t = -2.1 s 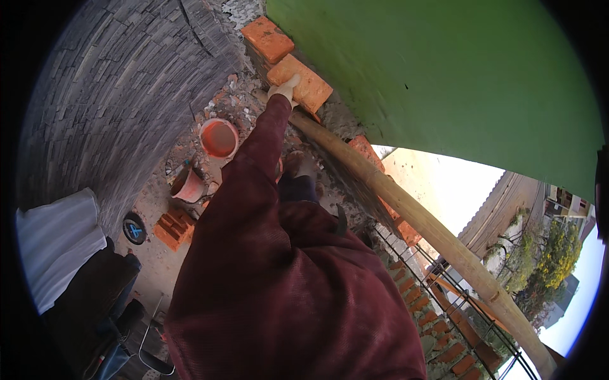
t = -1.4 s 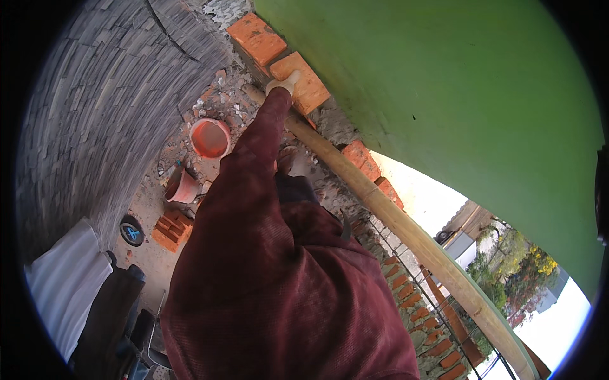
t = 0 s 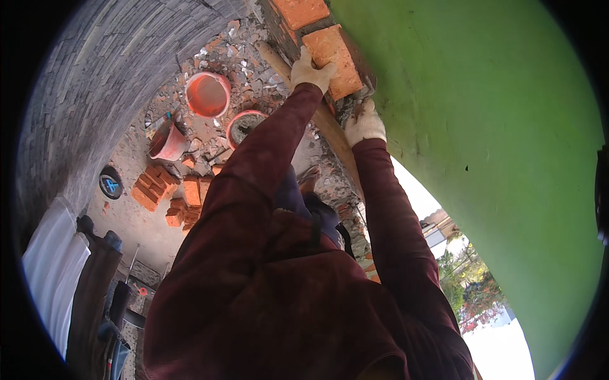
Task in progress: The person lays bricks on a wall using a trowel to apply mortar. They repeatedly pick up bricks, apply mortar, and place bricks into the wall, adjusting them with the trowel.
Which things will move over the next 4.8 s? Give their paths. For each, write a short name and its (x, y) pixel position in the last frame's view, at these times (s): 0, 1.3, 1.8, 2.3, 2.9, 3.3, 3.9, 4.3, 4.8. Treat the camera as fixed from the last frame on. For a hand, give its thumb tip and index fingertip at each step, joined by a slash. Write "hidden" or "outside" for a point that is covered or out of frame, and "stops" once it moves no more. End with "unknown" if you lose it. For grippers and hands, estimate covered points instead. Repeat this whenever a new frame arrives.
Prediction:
steel bricklaying trowel: (358, 63) (373, 43) (346, 65) (354, 71) (313, 75) (366, 48) (359, 60) (311, 76) (344, 78)
left hand: (333, 67)/(302, 50) (317, 65)/(290, 52) (333, 75)/(301, 51) (301, 68)/(284, 58) (235, 156)/(236, 155) (255, 142)/(251, 131) (324, 104)/(335, 80) (241, 168)/(236, 158) (242, 178)/(239, 170)
right hand: (352, 114)/(366, 103) (358, 99)/(372, 86) (340, 103)/(353, 98) (345, 118)/(358, 109) (316, 111)/(326, 101) (354, 109)/(372, 92) (355, 108)/(369, 100) (303, 121)/(315, 114) (321, 125)/(335, 116)

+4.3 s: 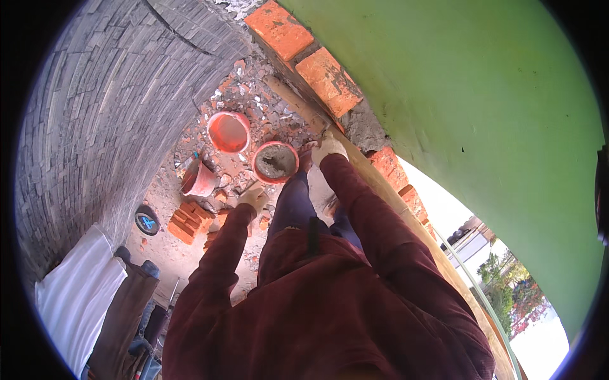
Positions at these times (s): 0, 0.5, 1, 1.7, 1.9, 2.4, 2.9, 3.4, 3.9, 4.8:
steel bricklaying trowel: (310, 103) (337, 98) (324, 201) (267, 155) (274, 166) (274, 165) (274, 167) (324, 201) (390, 197) hidden
left hand: (264, 198)/(258, 190) (266, 208)/(263, 201) (280, 250)/(275, 242) (302, 257)/(291, 250) (299, 259)/(290, 253) (293, 259)/(286, 253) (290, 262)/(284, 254) (283, 254)/(279, 244) (283, 262)/(278, 252) (290, 267)/(285, 253)
right hand: (311, 145)/(322, 137) (326, 145)/(339, 134) (332, 224)/(337, 212) (280, 152)/(279, 147) (291, 165)/(290, 161) (288, 178)/(289, 173) (292, 181)/(293, 178) (336, 226)/(336, 221) (391, 219)/(395, 212) (399, 196)/(404, 191)

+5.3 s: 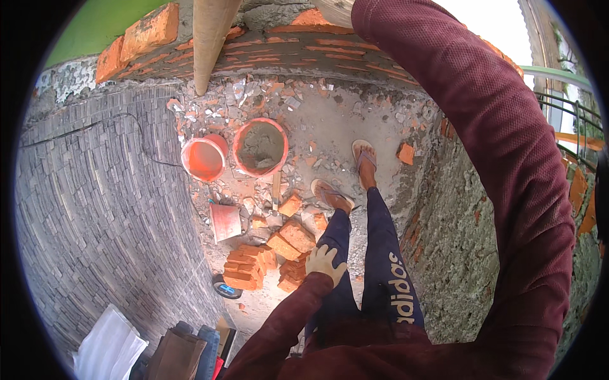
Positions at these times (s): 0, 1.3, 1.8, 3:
steel bricklaying trowel: hidden (303, 66) (332, 17) (253, 135)
left hand: (345, 267)/(335, 251) (340, 275)/(333, 262) (348, 266)/(340, 256) (260, 170)/(258, 166)
right hand: outside (308, 99)/(315, 89) (362, 53)/(373, 56) (274, 123)/(269, 121)

